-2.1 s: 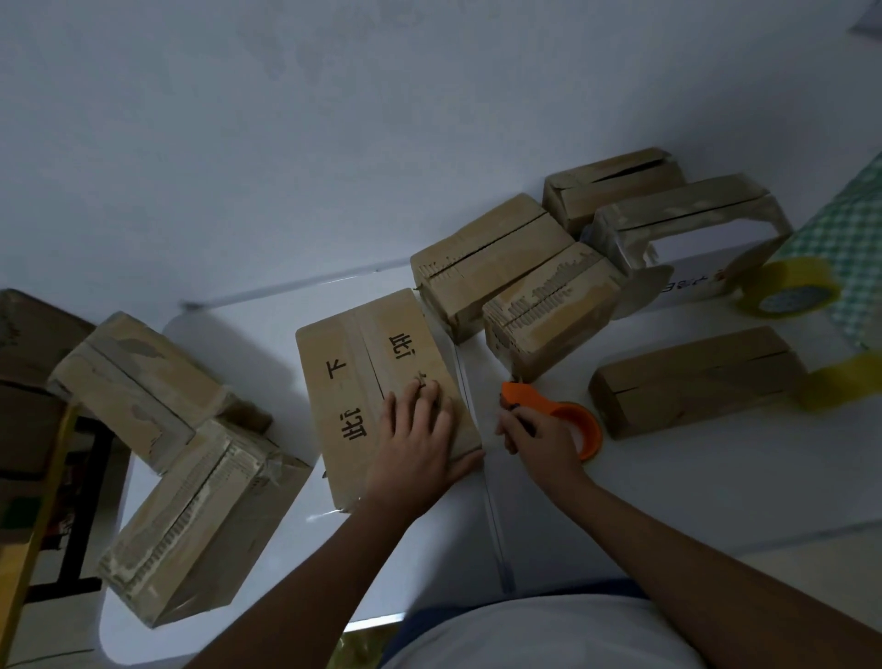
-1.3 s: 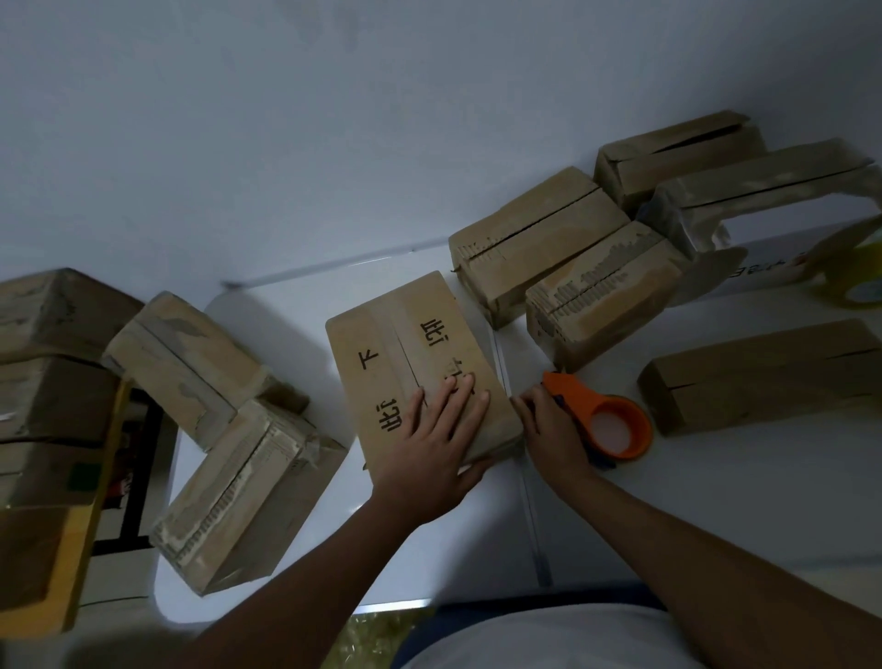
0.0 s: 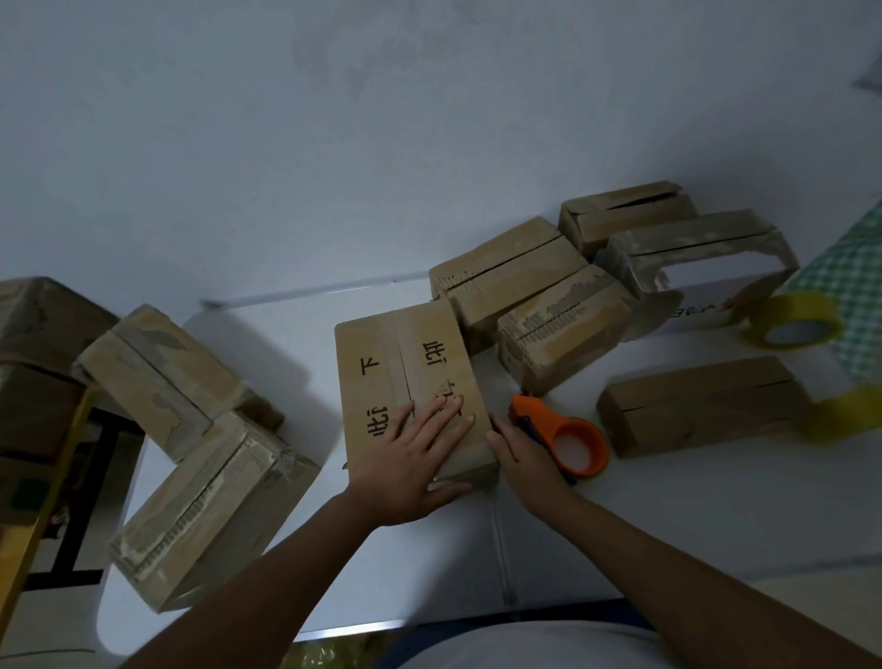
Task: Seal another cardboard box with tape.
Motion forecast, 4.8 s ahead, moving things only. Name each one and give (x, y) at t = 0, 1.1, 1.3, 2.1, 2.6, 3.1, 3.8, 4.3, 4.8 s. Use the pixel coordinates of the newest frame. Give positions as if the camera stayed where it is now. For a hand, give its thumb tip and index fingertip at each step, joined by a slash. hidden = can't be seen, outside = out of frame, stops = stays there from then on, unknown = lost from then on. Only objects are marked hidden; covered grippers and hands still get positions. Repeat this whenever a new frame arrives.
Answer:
cardboard box with large black Chinese characters: (411, 397) (403, 405) (403, 406) (402, 405) (404, 406) (403, 407) (386, 434) (398, 421) (408, 444)
left hand: (468, 480)/(468, 415) (323, 504)/(335, 503) (327, 498)/(337, 498) (346, 469)/(354, 469) (357, 507)/(352, 461) (363, 512)/(348, 460) (468, 448)/(414, 383) (437, 471)/(441, 390) (466, 483)/(478, 434)
right hand: (486, 431)/(478, 415) (373, 501)/(375, 437) (374, 502)/(369, 437) (373, 499)/(369, 436) (371, 498)/(367, 439) (369, 506)/(360, 447) (478, 430)/(486, 396) (497, 392)/(504, 372) (510, 382)/(514, 364)

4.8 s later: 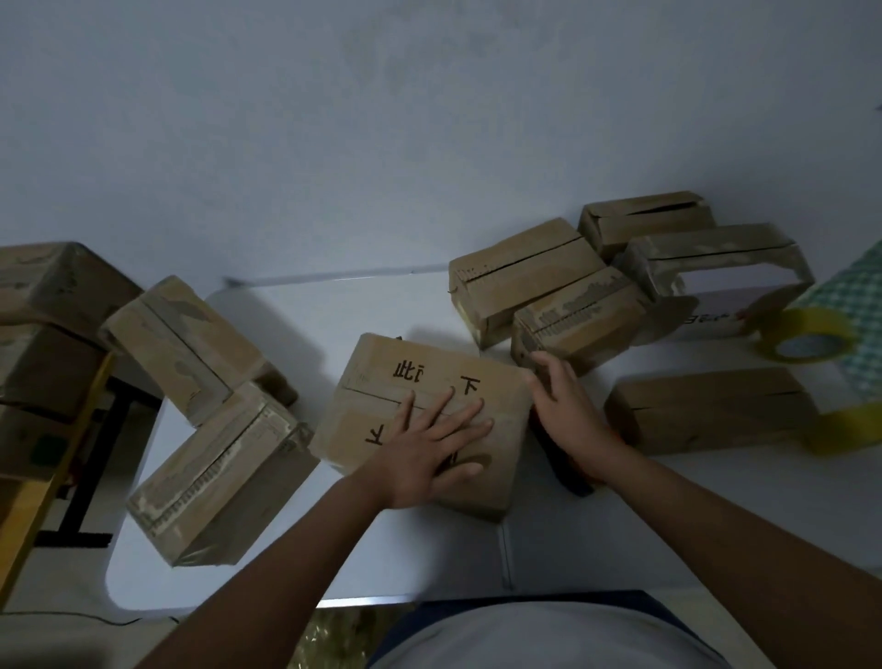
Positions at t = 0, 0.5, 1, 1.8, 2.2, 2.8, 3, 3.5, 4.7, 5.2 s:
cardboard box with large black Chinese characters: (425, 421) (420, 420) (406, 377) (434, 372) (426, 369) stops
orange and blue tape dispenser: (568, 466) (568, 466) (570, 440) (572, 409) (548, 409) (542, 412) (534, 414) (565, 424) (567, 407) (539, 437)
left hand: (477, 463)/(491, 419) (501, 491)/(472, 401) (442, 460)/(450, 407) (455, 437)/(467, 396) (485, 377)/(503, 392) (481, 400)/(498, 409) (463, 405)/(476, 411) (330, 444)/(345, 442) (346, 450)/(356, 450) (350, 428)/(341, 445)
right hand: (525, 371)/(530, 355) (533, 414)/(527, 407) (563, 445)/(579, 462) (594, 402)/(590, 424) (556, 381)/(566, 405) (542, 383)/(555, 399) (523, 386)/(551, 398) (553, 401)/(576, 406) (555, 388)/(586, 389) (520, 413)/(565, 420)

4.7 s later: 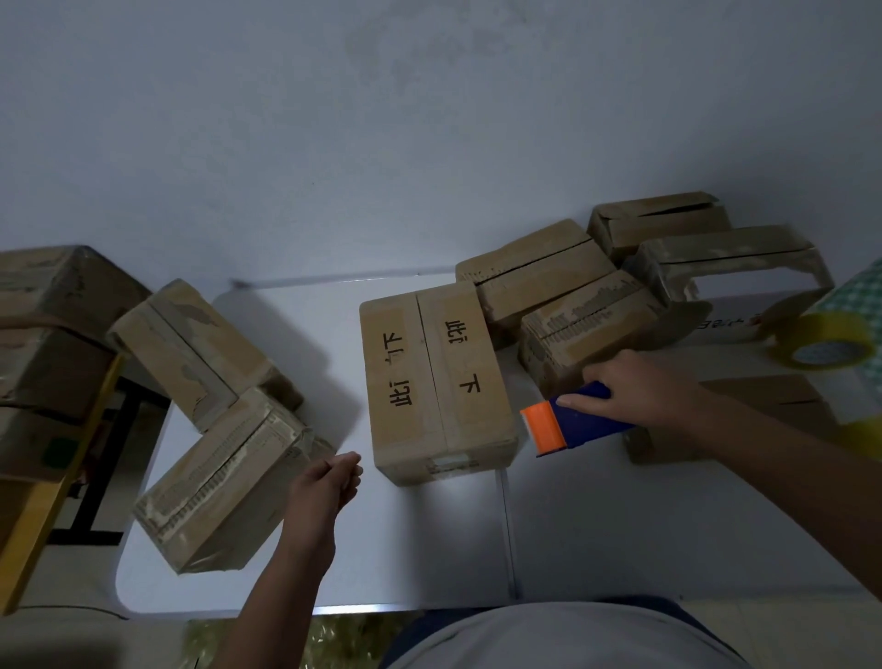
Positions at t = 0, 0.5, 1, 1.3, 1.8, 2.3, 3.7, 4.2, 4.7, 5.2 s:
cardboard box with large black Chinese characters: (436, 382) (436, 382) (436, 382) (436, 382) (421, 384) (431, 374) (425, 381) (423, 380) stops
orange and blue tape dispenser: (576, 419) (547, 449) (548, 450) (546, 450) (548, 450) (568, 452) (593, 447) (573, 430) stops
left hand: (350, 458)/(361, 458) (355, 436)/(346, 453) (337, 438)/(344, 454) (324, 438)/(330, 448) (469, 438)/(482, 405) (466, 442)/(481, 404) (501, 430)/(497, 427) (503, 428)/(497, 427) (456, 410)/(466, 393) (466, 460)/(456, 403)
right hand: (563, 400)/(596, 399) (527, 424)/(574, 430) (529, 424)/(568, 432) (529, 425)/(568, 431) (529, 424)/(574, 437) (556, 425)/(590, 433) (573, 417)/(604, 426) (528, 437)/(523, 424) (522, 438)/(516, 443) (522, 442)/(515, 449)

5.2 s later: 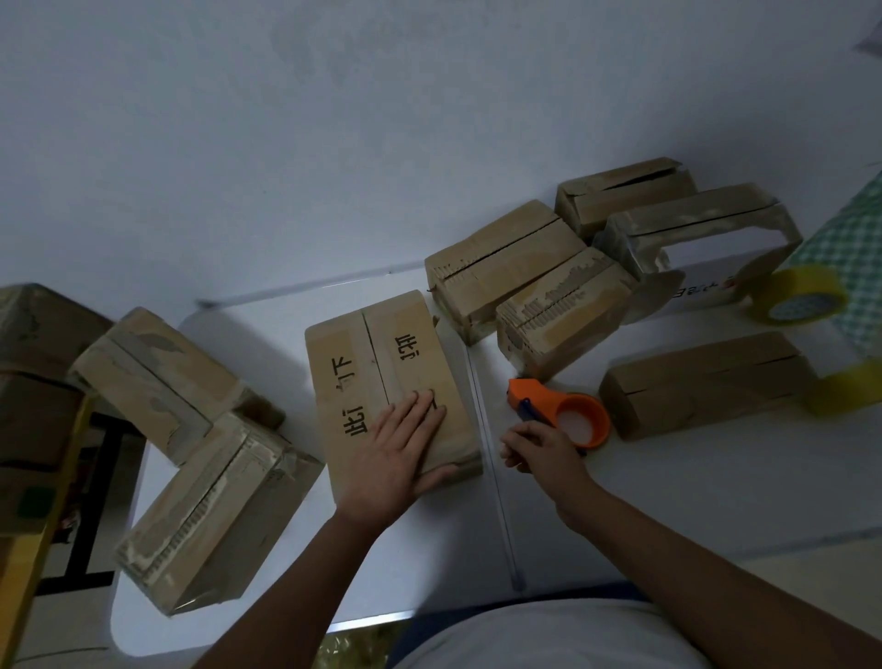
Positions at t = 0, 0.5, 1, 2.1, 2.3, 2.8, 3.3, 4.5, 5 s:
cardboard box with large black Chinese characters: (389, 393) (389, 393) (393, 390) (389, 390) (389, 389) (405, 390) (410, 396) stops
left hand: (452, 462)/(436, 404) (468, 467)/(448, 400) (489, 452)/(465, 394) (457, 468)/(444, 403) (455, 468)/(443, 402) (463, 479)/(459, 413) (296, 478)/(300, 461) (343, 489)/(353, 488) (346, 471)/(351, 470)
right hand: (508, 436)/(501, 443) (504, 419)/(501, 440) (507, 409)/(507, 426) (491, 418)/(478, 418) (484, 413)/(474, 400) (478, 435)/(478, 402) (392, 473)/(382, 424) (366, 493)/(351, 438) (369, 495)/(356, 441)

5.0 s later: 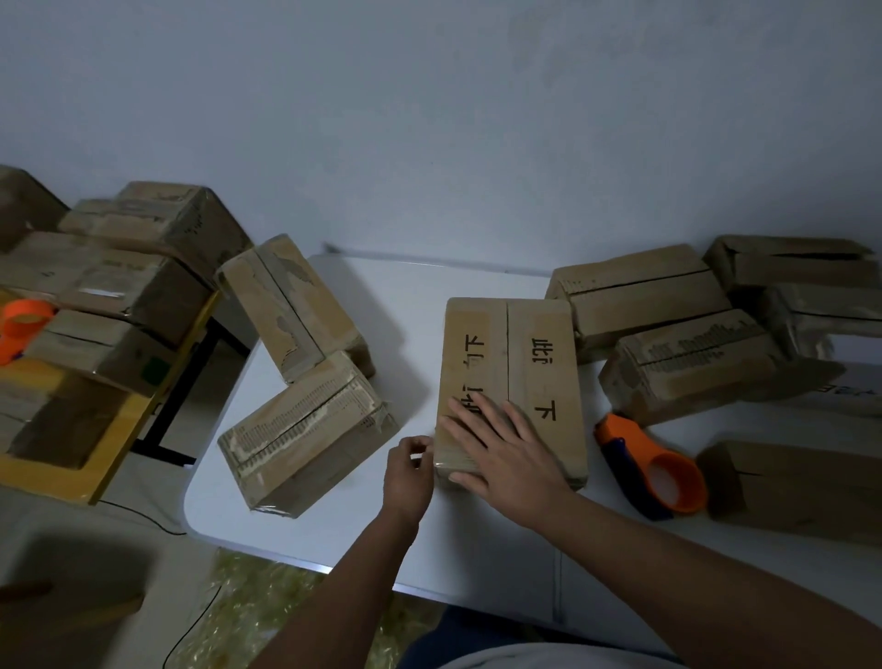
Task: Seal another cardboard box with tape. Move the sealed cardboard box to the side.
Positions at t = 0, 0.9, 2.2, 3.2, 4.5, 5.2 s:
cardboard box with large black Chinese characters: (510, 392) (480, 379) (393, 287) stops
orange and blue tape dispenser: (649, 468) (649, 468) (649, 468) (595, 475) (667, 418) (636, 411)
small cardboard box with torn label residue: (690, 364) (690, 364) (687, 358) (600, 387) (601, 454) (597, 452)
left hand: (431, 441)/(435, 442) (486, 450)/(464, 391) (586, 372)/(601, 337) (611, 427)/(589, 361) (574, 473)/(599, 415) (597, 357)/(593, 389)
right hand: (454, 472)/(451, 417) (496, 460)/(478, 391) (733, 361)/(743, 340) (621, 472)/(614, 469) (710, 407)/(690, 418) (669, 390)/(662, 402)

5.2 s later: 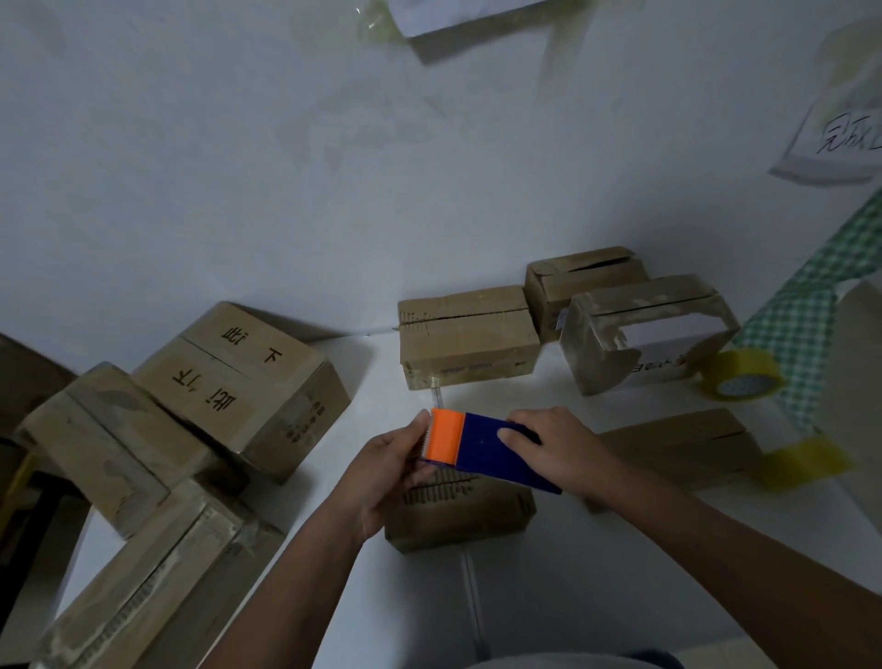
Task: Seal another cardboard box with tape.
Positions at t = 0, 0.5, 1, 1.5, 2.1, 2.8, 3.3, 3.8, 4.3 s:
orange and blue tape dispenser: (487, 447) (476, 458) (489, 468) (482, 473) (479, 473) (477, 474) (492, 472) (510, 484) (503, 485)
small cardboard box with torn label residue: (459, 502) (459, 502) (459, 502) (459, 502) (455, 494) (454, 494) (457, 495) (431, 476) (424, 469)
left hand: (428, 415)/(440, 443) (408, 446)/(433, 451) (341, 488)/(352, 488) (356, 500)/(365, 501) (384, 501)/(380, 504) (401, 472)/(399, 472) (405, 462)/(398, 456) (378, 437)/(364, 430) (429, 463)/(405, 417)
right hand: (497, 424)/(499, 435) (466, 434)/(486, 441) (467, 446)/(502, 448) (454, 453)/(491, 443) (452, 452)/(489, 442) (452, 452)/(490, 447) (470, 450)/(511, 449) (495, 458)/(537, 473) (493, 459)/(532, 475)

